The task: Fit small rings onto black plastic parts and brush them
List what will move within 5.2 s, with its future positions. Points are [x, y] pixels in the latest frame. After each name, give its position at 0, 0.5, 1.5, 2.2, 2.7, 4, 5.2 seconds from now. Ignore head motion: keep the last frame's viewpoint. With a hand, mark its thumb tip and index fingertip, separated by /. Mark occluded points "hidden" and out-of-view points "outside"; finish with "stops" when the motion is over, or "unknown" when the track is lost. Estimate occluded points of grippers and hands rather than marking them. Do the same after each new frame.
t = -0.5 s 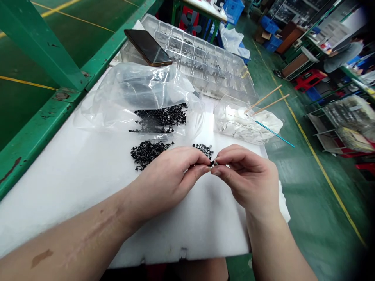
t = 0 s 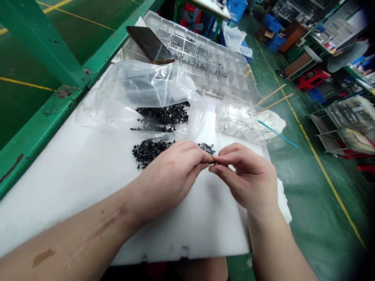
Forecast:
thin blue-handled brush: [273, 130] [273, 130] [273, 130] [273, 130] [269, 131] [259, 148] [257, 148]
slender black plastic part: [212, 162] [216, 164] [206, 167] [206, 166] [209, 167] [206, 153] [208, 153]
left hand: [205, 162]/[212, 167] [210, 163]/[211, 169] [208, 161]/[201, 171] [206, 162]/[202, 172] [209, 161]/[203, 171] [202, 152]/[202, 157] [204, 153]/[205, 161]
right hand: [209, 169]/[213, 164] [217, 174]/[226, 172] [312, 142]/[311, 148] [235, 164]/[228, 149] [300, 137]/[296, 147] [313, 143]/[300, 144] [305, 142]/[293, 145]

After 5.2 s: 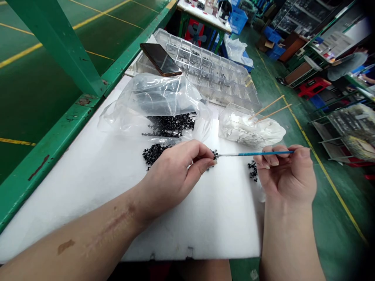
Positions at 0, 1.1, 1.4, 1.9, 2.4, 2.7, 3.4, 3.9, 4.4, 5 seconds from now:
thin blue-handled brush: [258, 154] [271, 136] [276, 140] stops
slender black plastic part: [213, 158] [211, 158] [210, 158] [212, 161] [212, 161] [216, 163] [216, 164] [217, 163] [220, 165] [299, 155]
left hand: [210, 158]/[211, 165] [208, 156]/[206, 163] [208, 156]/[207, 162] [208, 159]/[209, 166] [209, 160]/[210, 166] [211, 165]/[211, 170] [211, 166]/[211, 172] [213, 165]/[214, 170] [216, 170]/[215, 165] [210, 166]/[213, 162]
right hand: [301, 150]/[291, 153] [294, 144]/[298, 144] [220, 158]/[217, 157] [219, 159]/[218, 161] [223, 154]/[220, 152] [224, 164]/[227, 160] [218, 166]/[222, 164] [219, 165]/[219, 161] [225, 168]/[225, 168] [325, 154]/[315, 152]

